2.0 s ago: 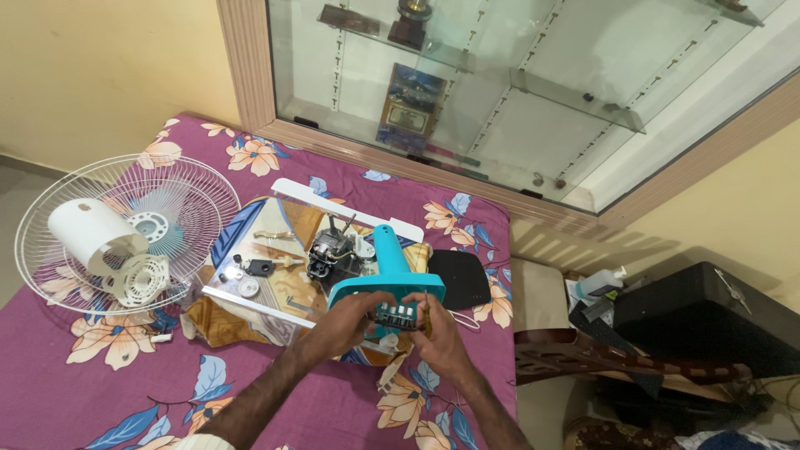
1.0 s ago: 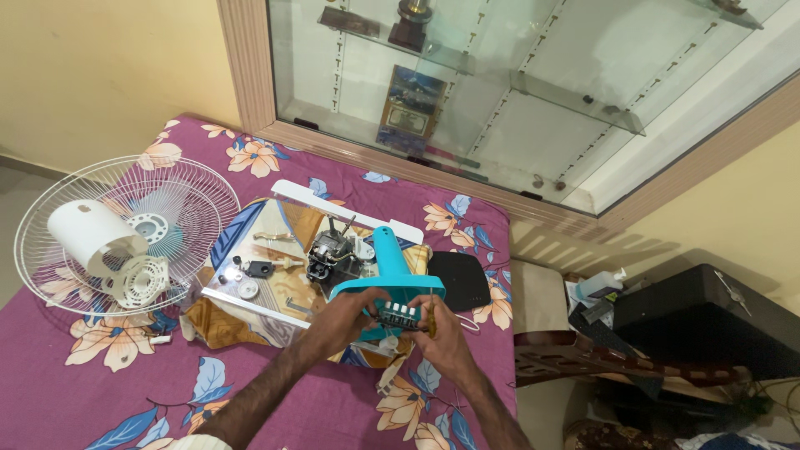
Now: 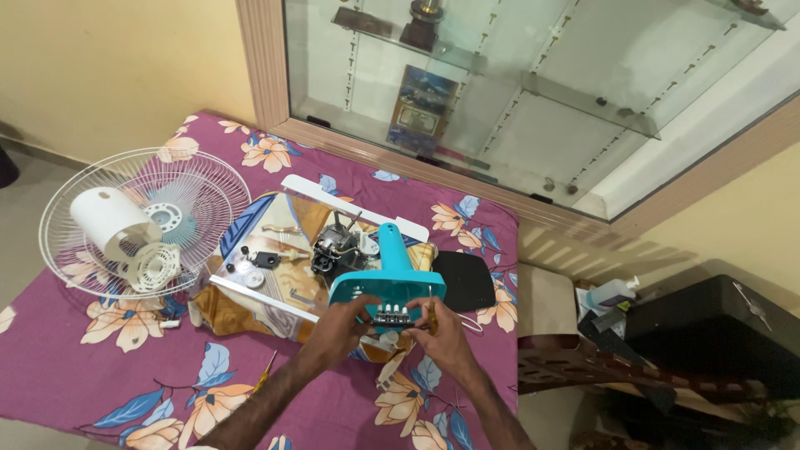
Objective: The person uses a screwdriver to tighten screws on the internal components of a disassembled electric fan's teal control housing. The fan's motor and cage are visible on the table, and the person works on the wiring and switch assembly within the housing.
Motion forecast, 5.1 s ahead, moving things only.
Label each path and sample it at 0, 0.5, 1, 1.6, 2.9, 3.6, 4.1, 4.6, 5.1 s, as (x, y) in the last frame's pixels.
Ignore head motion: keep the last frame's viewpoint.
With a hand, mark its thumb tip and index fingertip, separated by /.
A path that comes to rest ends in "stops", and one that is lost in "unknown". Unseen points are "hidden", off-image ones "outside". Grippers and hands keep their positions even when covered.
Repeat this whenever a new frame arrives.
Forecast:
teal fan base housing: (389, 286) (389, 286) (389, 286) (389, 286) (397, 288) (406, 286) (404, 281) (396, 265) (397, 271)
black push-button switch assembly: (392, 316) (392, 325) (382, 325) (371, 318) (369, 297) (377, 290) (373, 285) (366, 271) (370, 277)
yellow-handled screwdriver: (431, 318) (433, 318) (448, 312) (412, 309) (407, 281) (412, 267) (404, 256) hidden hidden
white cylindrical capacitor: (389, 339) (389, 339) (389, 339) (389, 339) (389, 339) (389, 339) (389, 339) (421, 316) (427, 292)
left hand: (372, 328)/(380, 302) (366, 337)/(378, 311) (363, 340)/(363, 328) (366, 338)/(358, 326) (343, 296)/(347, 279) (356, 297)/(357, 269) (369, 288)/(360, 263) (362, 274)/(359, 268) (364, 281)/(355, 266)
right hand: (406, 332)/(415, 315) (406, 340)/(426, 327) (421, 316)/(433, 317) (377, 321)/(399, 312) (382, 294)/(396, 286) (385, 280)/(400, 273) (381, 276)/(394, 266) (394, 306)/(424, 303) (422, 298)/(440, 288)

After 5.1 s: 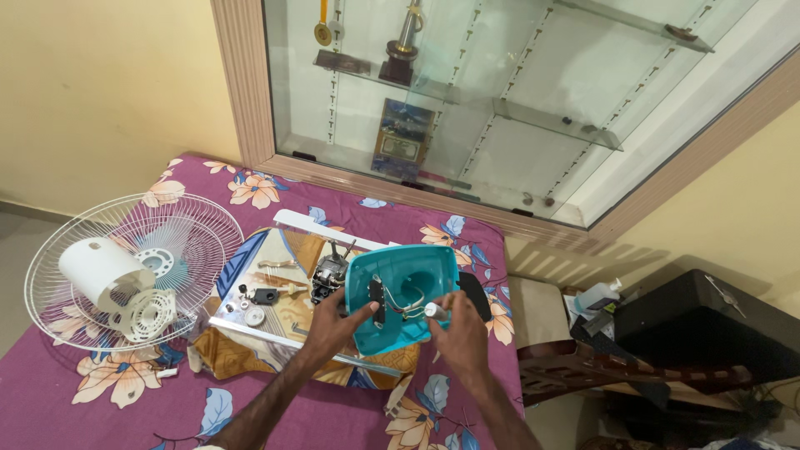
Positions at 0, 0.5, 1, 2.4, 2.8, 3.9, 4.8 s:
teal fan base housing: (402, 294) (403, 296) (407, 309) (399, 318) stops
black push-button switch assembly: (378, 301) (376, 302) (380, 318) (371, 329) stops
yellow-handled screwdriver: hidden hidden (413, 318) (371, 379) (381, 379) (394, 374) (405, 356)
white cylindrical capacitor: (434, 311) (425, 313) hidden (412, 341) stops
left hand: (373, 306)/(361, 292) (374, 310)/(365, 297) (377, 328)/(368, 303) (295, 325)/(301, 314) (294, 323)/(300, 321) (285, 337)/(295, 314) (357, 361)/(366, 349)
right hand: (429, 318)/(446, 307) (386, 332)/(403, 327) (385, 335)/(402, 328) (358, 381)/(366, 384) (365, 383)/(374, 391) (371, 383)/(388, 387) (379, 357)/(376, 359)

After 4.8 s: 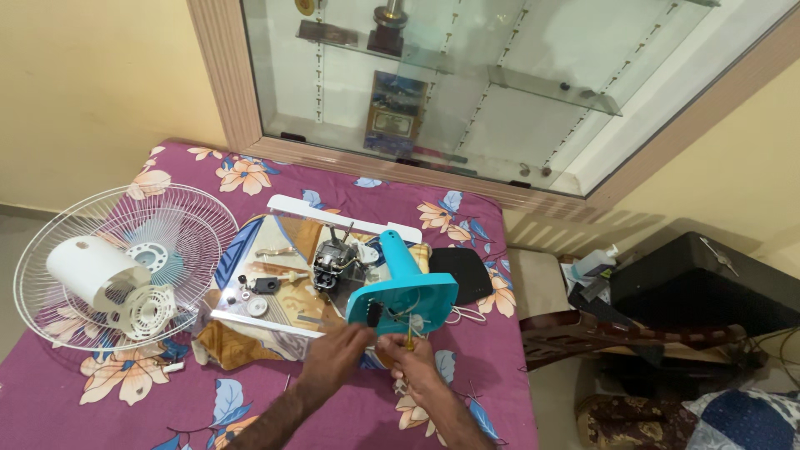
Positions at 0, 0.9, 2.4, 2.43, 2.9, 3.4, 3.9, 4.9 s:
teal fan base housing: (401, 300) (408, 294) (412, 277) stops
black push-button switch assembly: (374, 314) (381, 307) (390, 288) stops
yellow-handled screwdriver: (410, 337) (404, 308) (417, 299) (416, 294) (410, 285) (416, 283) (414, 276) (415, 273)
left hand: (363, 347)/(371, 334) (385, 318)/(372, 294) (389, 299)/(376, 279) (389, 299)/(377, 279) (391, 293)/(381, 280) (389, 291)/(378, 277) (391, 290)/(378, 273) (395, 293)/(381, 280)
right hand: (384, 340)/(381, 343) (397, 303)/(394, 296) (401, 290)/(400, 276) (399, 286)/(399, 272) (393, 277)/(390, 265) (399, 275)/(394, 265) (393, 271)/(389, 262) (398, 269)/(397, 263)

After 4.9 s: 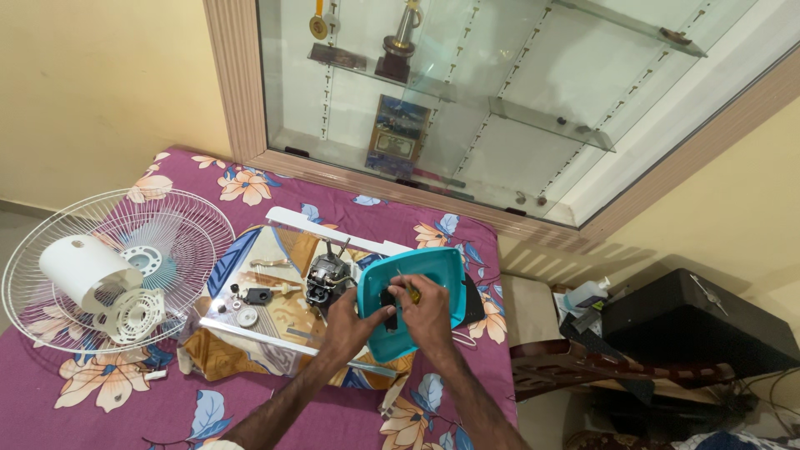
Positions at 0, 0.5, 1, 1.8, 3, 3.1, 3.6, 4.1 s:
yellow-handled screwdriver: (411, 291) (407, 303) (409, 293) (408, 301) (398, 296) (397, 292) (416, 304) (414, 310)
right hand: (394, 286)/(394, 280) (392, 295)/(397, 292) (398, 282)/(400, 300) (395, 294)/(398, 293) (396, 298)/(405, 302) (396, 294)/(401, 304) (410, 302)/(408, 296) (408, 307)/(411, 302)

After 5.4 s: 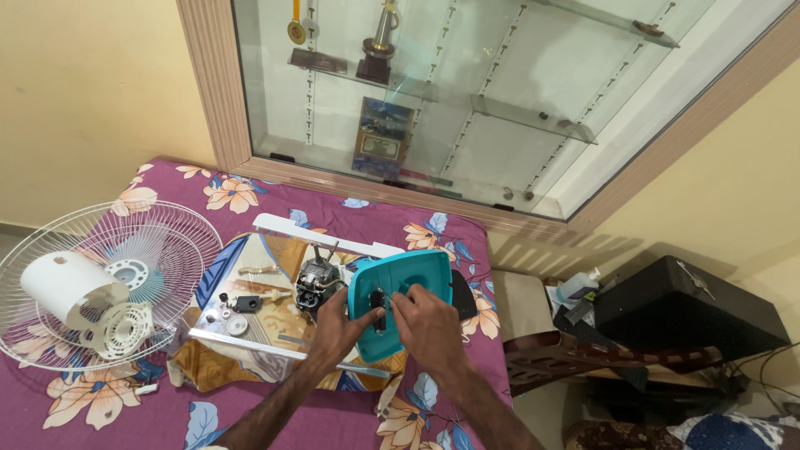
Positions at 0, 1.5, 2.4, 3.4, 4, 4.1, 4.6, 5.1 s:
right hand: (393, 306)/(395, 298) (396, 300)/(410, 298) (395, 298)/(412, 311) (395, 305)/(408, 304) (401, 305)/(413, 305) (397, 305)/(413, 309) (404, 305)/(419, 299) (395, 300)/(419, 309)

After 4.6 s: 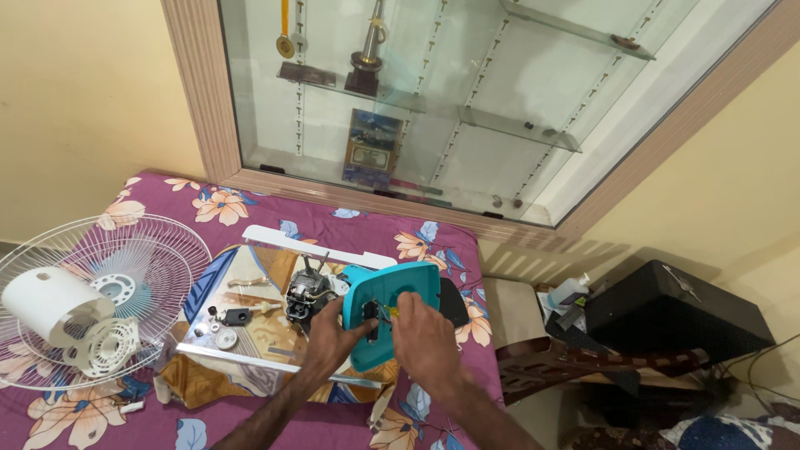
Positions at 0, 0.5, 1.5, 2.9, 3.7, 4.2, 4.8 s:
black push-button switch assembly: (371, 320) (368, 319) (364, 313) (360, 319) (359, 322) stops
yellow-handled screwdriver: (391, 311) (383, 308) (381, 306) (372, 307) (372, 314) stops
left hand: (375, 323)/(361, 307) (372, 322)/(360, 305) (367, 315)/(354, 302) (363, 322)/(350, 306) (362, 325)/(350, 308) stops
right hand: (390, 317)/(405, 311) (382, 312)/(406, 320) (380, 316)/(392, 312) (369, 309)/(388, 322) (374, 319)/(382, 319) (380, 321)/(387, 312) (370, 317)/(387, 326)

